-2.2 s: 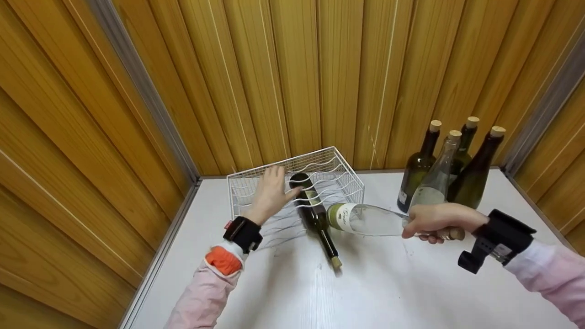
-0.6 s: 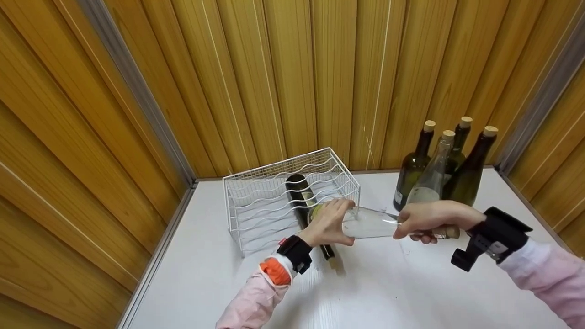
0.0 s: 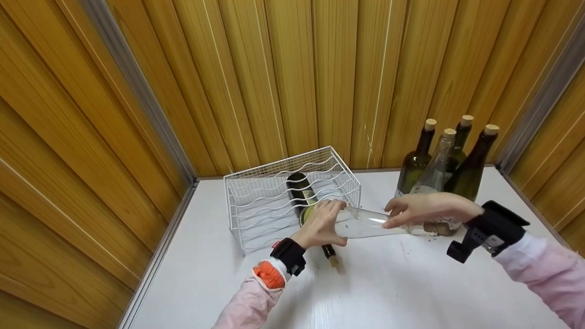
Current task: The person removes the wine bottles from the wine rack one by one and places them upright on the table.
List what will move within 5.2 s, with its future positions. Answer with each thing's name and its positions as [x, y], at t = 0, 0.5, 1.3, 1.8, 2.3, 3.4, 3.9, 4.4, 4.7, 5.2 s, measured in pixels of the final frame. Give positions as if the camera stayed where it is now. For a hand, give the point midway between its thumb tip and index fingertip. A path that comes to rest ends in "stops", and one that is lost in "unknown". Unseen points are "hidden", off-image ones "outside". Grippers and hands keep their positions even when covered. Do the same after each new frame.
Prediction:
clear glass wine bottle with white and gold label: [366, 222] [358, 211] [358, 194] [365, 200] [367, 202] [385, 205] [412, 209] [445, 213] [460, 213] [469, 214]
left hand: [351, 226] [345, 219] [359, 212] [369, 216] [375, 220] [373, 223] [368, 223] [365, 223] stops
right hand: [392, 221] [405, 164] [392, 165] [376, 160] [371, 159] [390, 163] [423, 166] [461, 169] [475, 171] [485, 173]

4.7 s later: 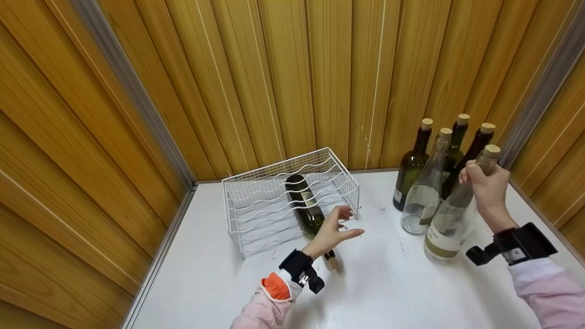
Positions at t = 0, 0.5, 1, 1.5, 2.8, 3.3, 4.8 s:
clear glass wine bottle with white and gold label: [457, 213] [466, 214] [468, 214] stops
left hand: [362, 224] [361, 224] [360, 226] [362, 227] [359, 224] [355, 222] [248, 197]
right hand: [472, 170] [482, 172] [484, 173] [485, 172] [515, 140] [426, 167] [361, 224]

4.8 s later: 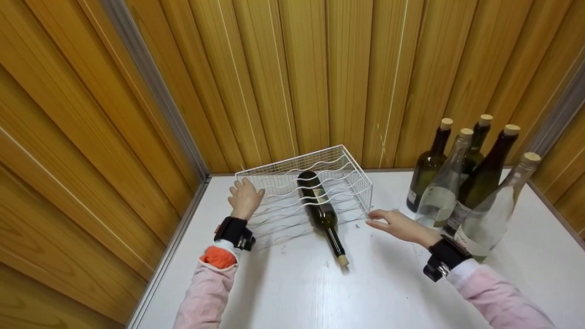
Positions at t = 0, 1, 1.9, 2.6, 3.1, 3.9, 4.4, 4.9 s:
dark green wine bottle with cork: [322, 211] [322, 211] [322, 211] [322, 211] [322, 212] [322, 209] [327, 212] [335, 214]
left hand: [260, 191] [245, 211] stops
right hand: [372, 224] [363, 228] [343, 234] [333, 237] [327, 239] [331, 237] [337, 237] [349, 239]

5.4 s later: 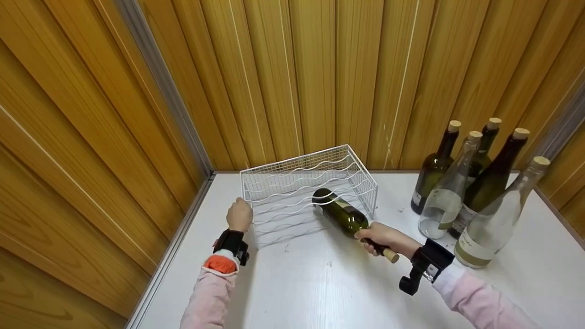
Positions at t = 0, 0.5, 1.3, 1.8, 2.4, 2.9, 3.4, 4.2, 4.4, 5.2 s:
dark green wine bottle with cork: [348, 218] [361, 223] [375, 231] [377, 232] [377, 234] [377, 234] [377, 235] [377, 237] [375, 238] [370, 240]
right hand: [364, 244] [382, 248] [405, 254] [407, 255] [407, 255] [409, 256] [409, 257] [407, 258] [406, 258] [397, 259]

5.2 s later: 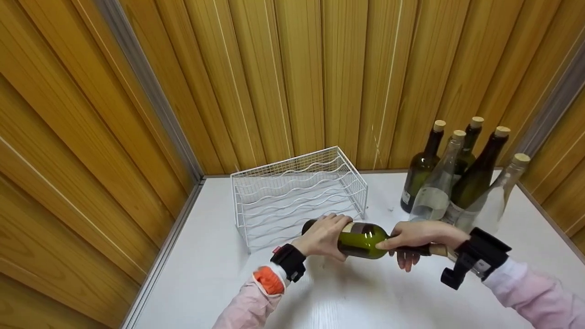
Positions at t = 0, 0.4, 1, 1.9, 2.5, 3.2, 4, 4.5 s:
dark green wine bottle with cork: [362, 239] [358, 238] [352, 220] [356, 213] [366, 217] [374, 222] [379, 225] [398, 228]
left hand: [354, 244] [350, 242] [350, 233] [363, 228] [373, 231] [381, 237] [385, 238] [375, 236]
right hand: [389, 257] [395, 217] [406, 183] [388, 174] [375, 170] [371, 176] [383, 180] [401, 183]

